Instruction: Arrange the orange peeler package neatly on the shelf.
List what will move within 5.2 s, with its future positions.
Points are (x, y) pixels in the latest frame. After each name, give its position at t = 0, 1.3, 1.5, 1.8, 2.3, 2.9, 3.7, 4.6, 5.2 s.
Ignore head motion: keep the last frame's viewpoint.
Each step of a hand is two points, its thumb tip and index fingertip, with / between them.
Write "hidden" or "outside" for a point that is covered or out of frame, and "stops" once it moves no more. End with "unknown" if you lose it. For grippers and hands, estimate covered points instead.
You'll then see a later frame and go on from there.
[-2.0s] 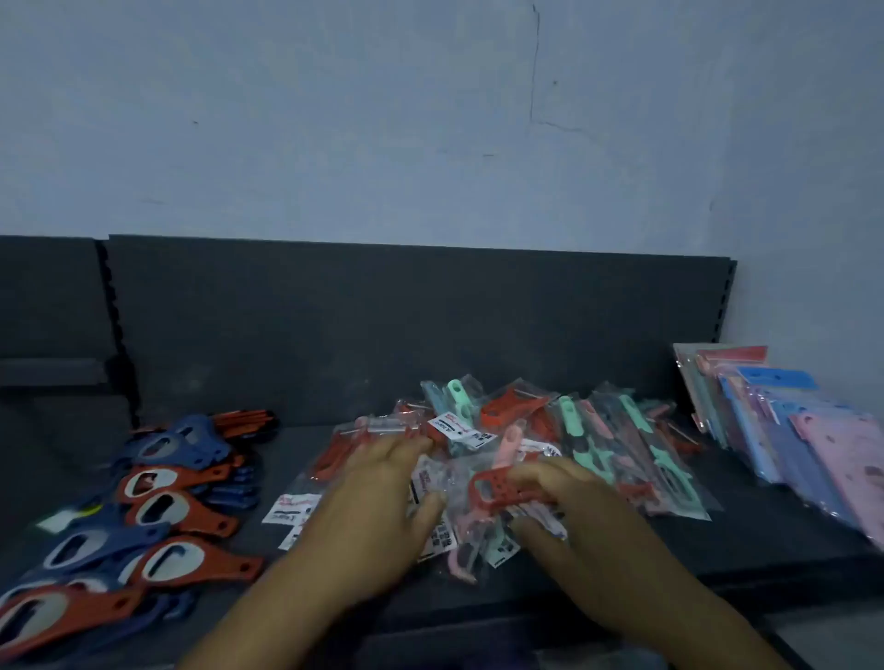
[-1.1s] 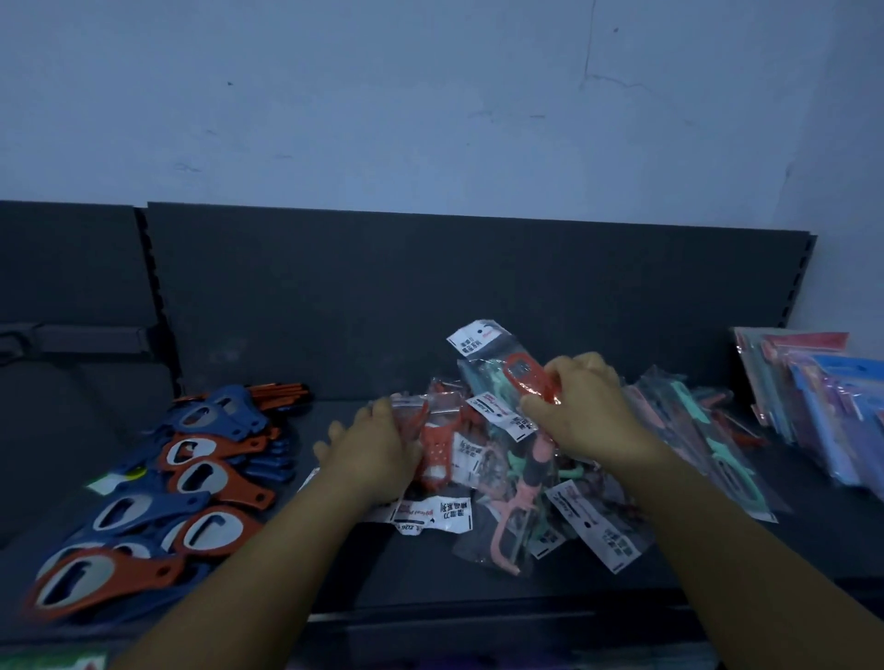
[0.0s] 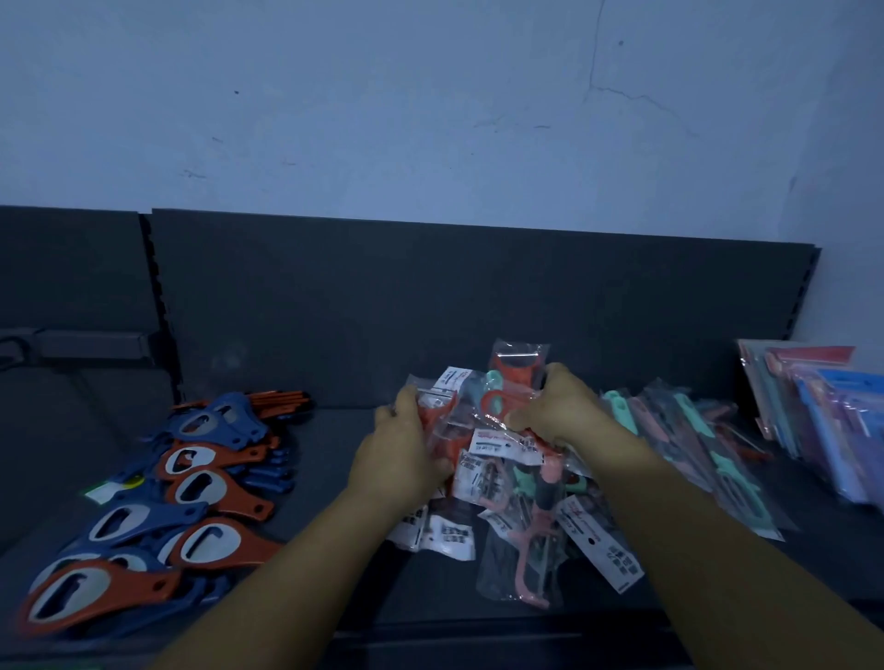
orange peeler package: hidden (644, 463) outside hidden hidden hidden hidden hidden hidden
orange peeler package: (497, 401) (861, 560) outside hidden hidden hidden hidden hidden hidden
left hand: (452, 457)/(416, 383) (611, 483)/(626, 365) (818, 643)/(859, 494) outside unknown
right hand: (508, 419)/(530, 390) (781, 499)/(789, 508) outside unknown

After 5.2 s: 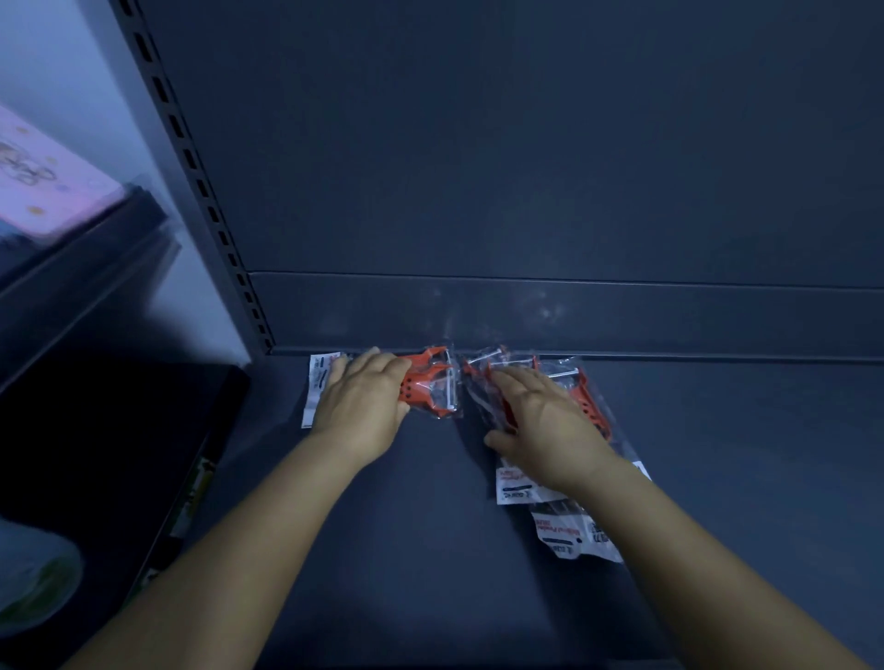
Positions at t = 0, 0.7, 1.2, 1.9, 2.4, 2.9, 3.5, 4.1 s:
orange peeler package: (394, 384) (453, 383) stops
orange peeler package: (514, 435) (551, 414) (479, 382) (401, 416) (442, 407) stops
orange peeler package: hidden hidden (545, 433) (535, 405) (550, 378) (520, 357) (458, 421) (430, 437)
orange peeler package: (591, 412) (591, 412) (591, 412) (591, 412) (591, 412) (591, 412) (591, 412) (650, 432)
left hand: (411, 391)/(412, 342) (556, 414)/(532, 384) (486, 385)/(500, 345) (419, 424)/(425, 385) (457, 411)/(470, 374) (514, 358)/(524, 313) (459, 423)/(474, 386) (588, 481)/(589, 421)
right hand: (483, 426)/(489, 359) (596, 430)/(601, 385) (579, 426)/(586, 381) (546, 401)/(540, 379) (547, 381)/(562, 357) (509, 366)/(514, 333) (530, 434)/(511, 396) (604, 450)/(587, 407)

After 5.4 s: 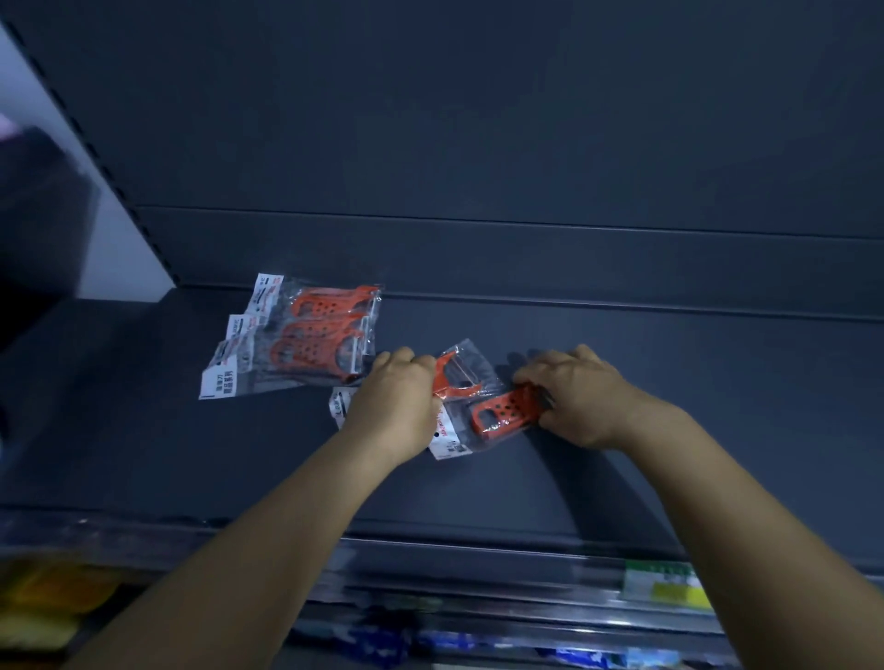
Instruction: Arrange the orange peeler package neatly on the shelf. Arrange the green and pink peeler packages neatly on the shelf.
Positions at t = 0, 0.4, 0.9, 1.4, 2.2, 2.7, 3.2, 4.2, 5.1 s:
orange peeler package: (428, 387) (300, 368) (278, 371) (220, 353) (220, 353) (220, 353) (220, 353) hidden hidden
orange peeler package: (500, 414) (371, 416) (250, 442) (231, 388) (232, 401) (243, 400) (256, 391) hidden hidden
left hand: (434, 387)/(431, 361) (305, 372)/(326, 330) (308, 389)/(332, 342) (276, 410)/(301, 351) (276, 411)/(299, 370) (292, 410)/(303, 347) (290, 397)/(305, 338) outside unknown
right hand: (538, 411)/(507, 383) (423, 429)/(420, 383) (324, 447)/(323, 396) (269, 415)/(301, 358) (295, 418)/(321, 358) (306, 421)/(330, 356) (305, 411)/(320, 355) outside outside

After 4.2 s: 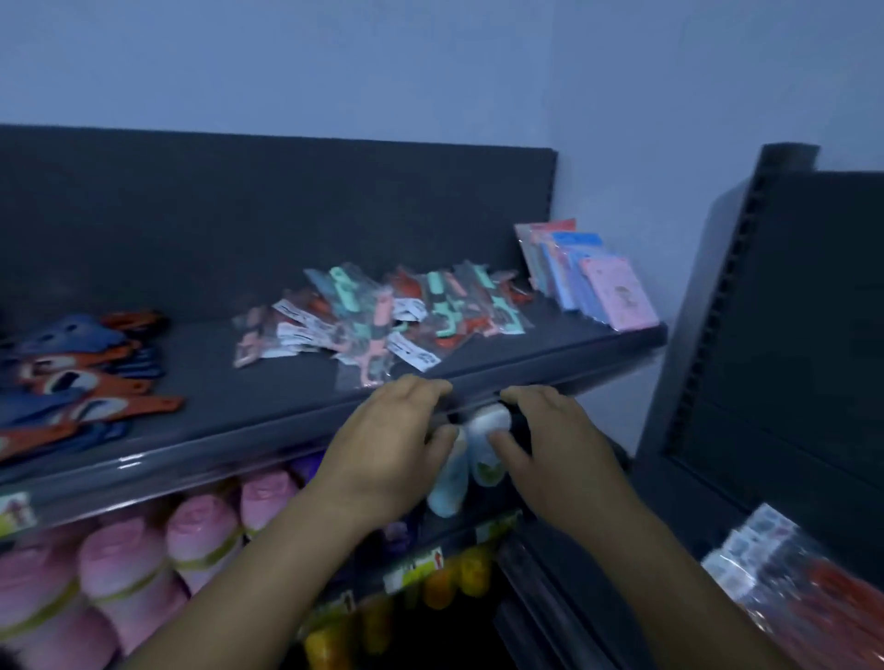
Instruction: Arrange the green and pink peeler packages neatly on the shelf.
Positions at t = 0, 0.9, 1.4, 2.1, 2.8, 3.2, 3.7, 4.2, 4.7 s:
pink peeler package: (377, 336) (377, 336) (370, 336) (335, 316) (341, 308) (336, 308) (388, 312) (454, 291) outside
green peeler package: hidden hidden hidden hidden hidden (354, 293) (398, 285) (492, 260) outside
pair of green peeler packages: (442, 304) (442, 304) (434, 296) (391, 270) (399, 263) (405, 270) (422, 258) (547, 232) outside
left hand: (459, 416)/(458, 367) (400, 314)/(357, 274) (388, 323)/(346, 284) (330, 307)/(315, 294) (329, 298)/(322, 280) (338, 291)/(327, 290) (403, 284)/(392, 283) (494, 266)/(479, 271) outside
right hand: (488, 420)/(498, 376) (424, 307)/(441, 277) (426, 314)/(439, 298) (398, 293)/(417, 289) (412, 287)/(420, 273) (409, 296)/(420, 288) (410, 297)/(415, 287) (509, 286)/(527, 264) outside

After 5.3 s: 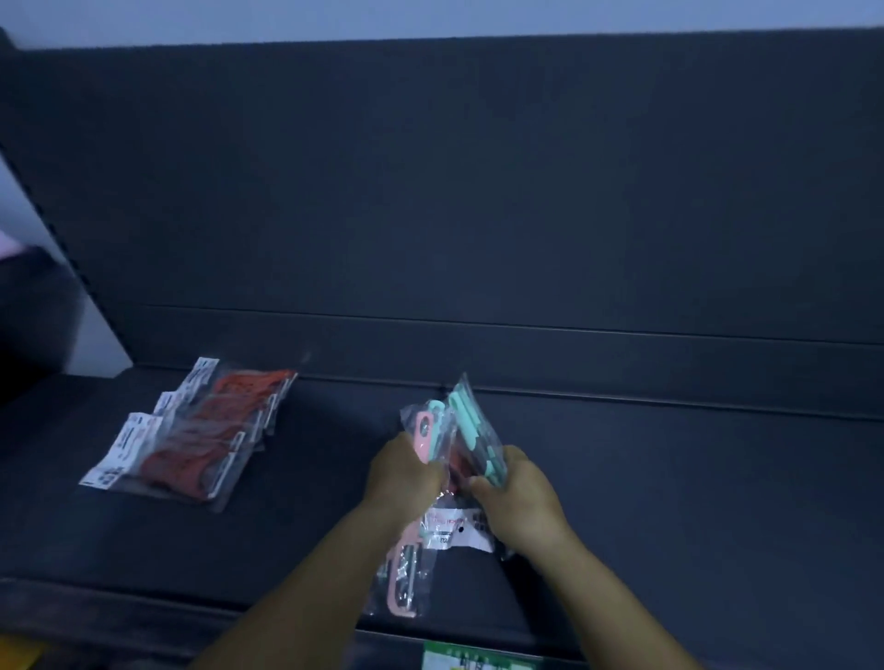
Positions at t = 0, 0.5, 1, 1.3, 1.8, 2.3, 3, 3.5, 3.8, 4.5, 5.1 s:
orange peeler package: (459, 490) (453, 521) stops
pink peeler package: (417, 504) (398, 486) (494, 426) (562, 423) (572, 412) (591, 420) (586, 411) (570, 401) (578, 396) (563, 396) (568, 398)
green peeler package: (435, 463) (417, 478) (510, 412) (576, 406) (577, 428) (590, 444) (590, 430) (575, 421) (581, 408) (568, 412) (568, 414)
pair of green peeler packages: (479, 442) (486, 457) (505, 467) (505, 467) (505, 467) (505, 467) (505, 467) (505, 467) (505, 467) (505, 467) (484, 469)
left hand: (436, 467)/(430, 466) (430, 445)/(415, 458) (519, 374)/(504, 380) (566, 388)/(568, 384) (559, 427)/(576, 404) (577, 435)/(579, 423) (582, 418)/(581, 405) (543, 434)/(546, 423) (566, 401)/(567, 389) (552, 420)/(565, 400) (482, 453)/(487, 433)
right hand: (478, 477)/(480, 464) (483, 473)/(505, 445) (493, 442)/(497, 439) (567, 435)/(568, 428) (619, 458)/(611, 436) (655, 448)/(641, 422) (663, 440)/(653, 423) (639, 425)/(627, 404) (643, 401)/(639, 401) (607, 413)/(599, 393) (527, 490)/(528, 457)

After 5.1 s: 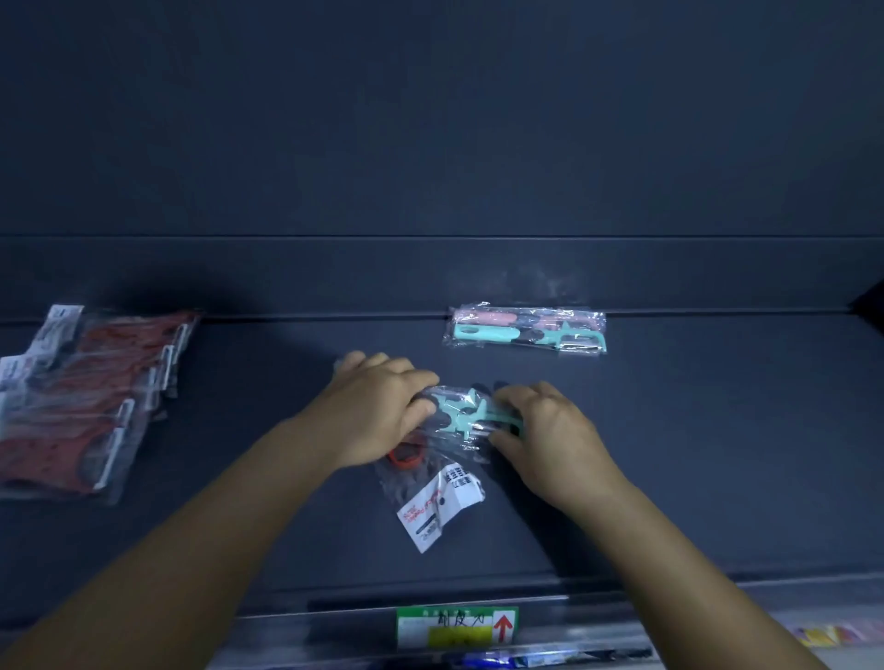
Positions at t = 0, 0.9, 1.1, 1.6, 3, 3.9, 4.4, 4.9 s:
orange peeler package: (417, 477) (417, 477) (417, 477) (417, 477) (417, 477) (298, 481) (151, 488) outside
pair of green peeler packages: (445, 412) (529, 368) (556, 381) (541, 388) (518, 367) (552, 345) stops
left hand: (441, 393)/(443, 368) (524, 375)/(517, 338) (553, 387)/(544, 357) (543, 384)/(545, 364) (514, 357)/(520, 314) (306, 472)/(301, 431) (105, 501)/(154, 433) outside/(14, 448)
right hand: (493, 426)/(491, 389) (592, 371)/(600, 344) (620, 382)/(626, 358) (614, 382)/(620, 385) (579, 362)/(572, 321) (317, 499)/(272, 482) (201, 496)/(206, 426) (28, 526)/(54, 434)

